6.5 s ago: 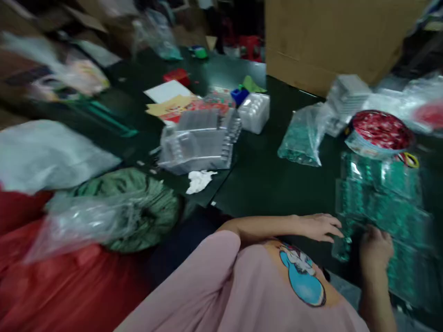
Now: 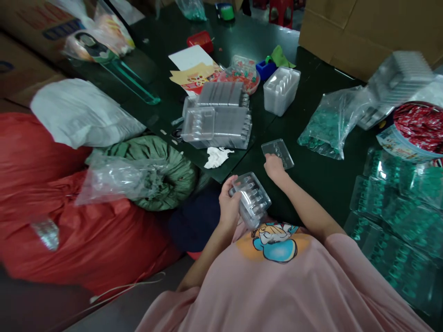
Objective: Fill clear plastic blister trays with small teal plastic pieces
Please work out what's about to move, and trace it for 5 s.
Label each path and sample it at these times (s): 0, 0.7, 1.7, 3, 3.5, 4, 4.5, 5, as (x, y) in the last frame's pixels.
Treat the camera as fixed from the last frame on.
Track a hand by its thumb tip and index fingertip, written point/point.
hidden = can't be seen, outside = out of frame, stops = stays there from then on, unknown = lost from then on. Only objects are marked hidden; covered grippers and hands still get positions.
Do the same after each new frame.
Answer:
small stack of clear blister trays: (250, 199) (258, 202) (267, 198) stops
clear blister tray: (278, 154) (271, 152) (269, 155) (283, 151) (275, 150) (265, 158) (259, 162) (259, 164)
clear blister tray: hidden hidden hidden hidden (288, 148) (288, 152) (281, 151) (266, 158)
left hand: (242, 193)/(236, 178) (261, 180)/(261, 174) (265, 148)/(263, 142) (281, 152)/(281, 142) (268, 148)/(270, 142) (256, 149)/(261, 141) (248, 156)/(249, 147) (248, 159)/(250, 150)
right hand: (268, 162)/(264, 159) (284, 161)/(283, 156) (278, 157)/(275, 154) (281, 147)/(281, 145) (286, 145)/(287, 141) (298, 149)/(300, 146) (287, 144)/(282, 136) (273, 151)/(273, 141)

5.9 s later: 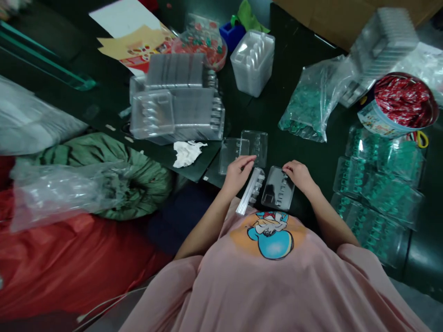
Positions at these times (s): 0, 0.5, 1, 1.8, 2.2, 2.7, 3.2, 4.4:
clear blister tray: (278, 188) (294, 183) (292, 175) (293, 175) (293, 172) (289, 164) (250, 144) (286, 156)
left hand: (253, 162)/(257, 157) (283, 167)/(283, 158) (291, 167)/(285, 145) (292, 166)/(286, 144) (289, 164)/(286, 145) (282, 165)/(286, 154) (237, 154)/(231, 143) (287, 153)/(286, 135)
right hand: (286, 169)/(283, 171) (301, 162)/(297, 165) (295, 155)/(293, 153) (292, 173)/(293, 170) (293, 169)/(294, 164) (292, 162)/(297, 160) (304, 147)/(310, 146) (286, 152)/(291, 151)

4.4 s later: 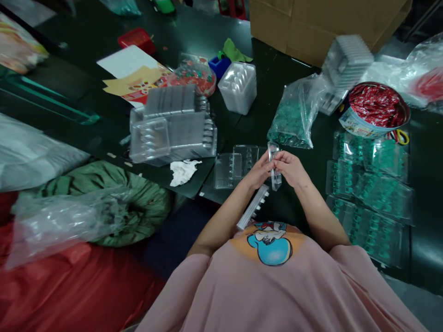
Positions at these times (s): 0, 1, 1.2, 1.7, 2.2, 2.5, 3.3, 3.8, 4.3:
small stack of clear blister trays: (253, 207) (253, 207) (253, 207) (253, 207) (250, 202) (243, 207) (246, 207) (238, 206) (234, 206)
clear blister tray: hidden hidden (295, 167) (303, 173) stops
left hand: (274, 163)/(273, 147) (275, 163)/(274, 146) (269, 157)/(272, 147) (284, 161)/(279, 151) (256, 177)/(261, 181) (255, 184)/(258, 183) (256, 184)/(258, 184) (254, 188)/(255, 180) (242, 184)/(239, 183)
right hand: (272, 162)/(277, 161) (278, 163)/(284, 161) (307, 160)/(312, 157) (298, 170)/(298, 167) (265, 189)/(262, 186) (258, 192)/(263, 189) (254, 196)/(260, 193) (247, 194)/(253, 189) (252, 190)/(258, 187)

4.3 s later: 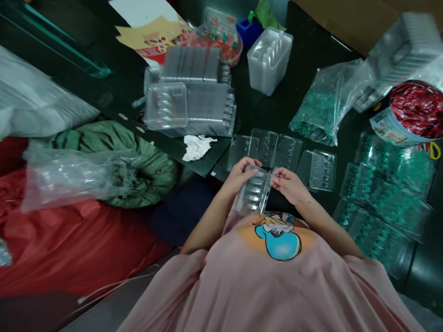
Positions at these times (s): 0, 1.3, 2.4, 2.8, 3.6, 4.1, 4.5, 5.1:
small stack of clear blister trays: (253, 193) (262, 167) stops
clear blister tray: hidden (269, 160) (272, 134) (253, 112) (251, 113) (253, 101) (253, 108) (253, 108)
clear blister tray: hidden hidden hidden (280, 109) (274, 111) (283, 96) (277, 105) (280, 110)
left hand: (260, 170)/(256, 168) (266, 158)/(266, 156) (262, 141)/(267, 136) (243, 120)/(243, 107) (256, 118)/(259, 108) (243, 107)/(243, 83) (242, 110)/(245, 99) (259, 135)/(262, 128)
right hand: (271, 179)/(275, 176) (280, 166)/(280, 159) (264, 140)/(268, 134) (290, 107)/(292, 99) (276, 109)/(281, 105) (285, 99)/(286, 86) (266, 108)/(261, 100) (269, 132)/(266, 124)

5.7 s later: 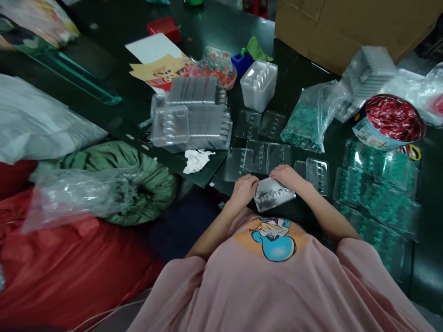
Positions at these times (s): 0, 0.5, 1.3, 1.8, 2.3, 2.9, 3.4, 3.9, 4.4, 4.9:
small stack of clear blister trays: (274, 194) (272, 210) (274, 198) (273, 197) (269, 196) (268, 199) (271, 199) stops
left hand: (257, 184)/(260, 185) (270, 202)/(276, 194) (276, 200)/(274, 184) (274, 199)/(273, 184) (260, 198)/(259, 178) (267, 188)/(268, 172) (267, 184)/(268, 171) (277, 195)/(273, 172) (277, 195)/(274, 172) (282, 184)/(278, 156)
right hand: (272, 180)/(271, 182) (272, 196)/(269, 197) (275, 196)/(277, 194) (274, 194)/(277, 193) (287, 188)/(290, 185) (263, 187)/(266, 183) (266, 185)/(266, 181) (265, 186)/(267, 182) (266, 185)/(267, 181) (269, 172)/(270, 167)

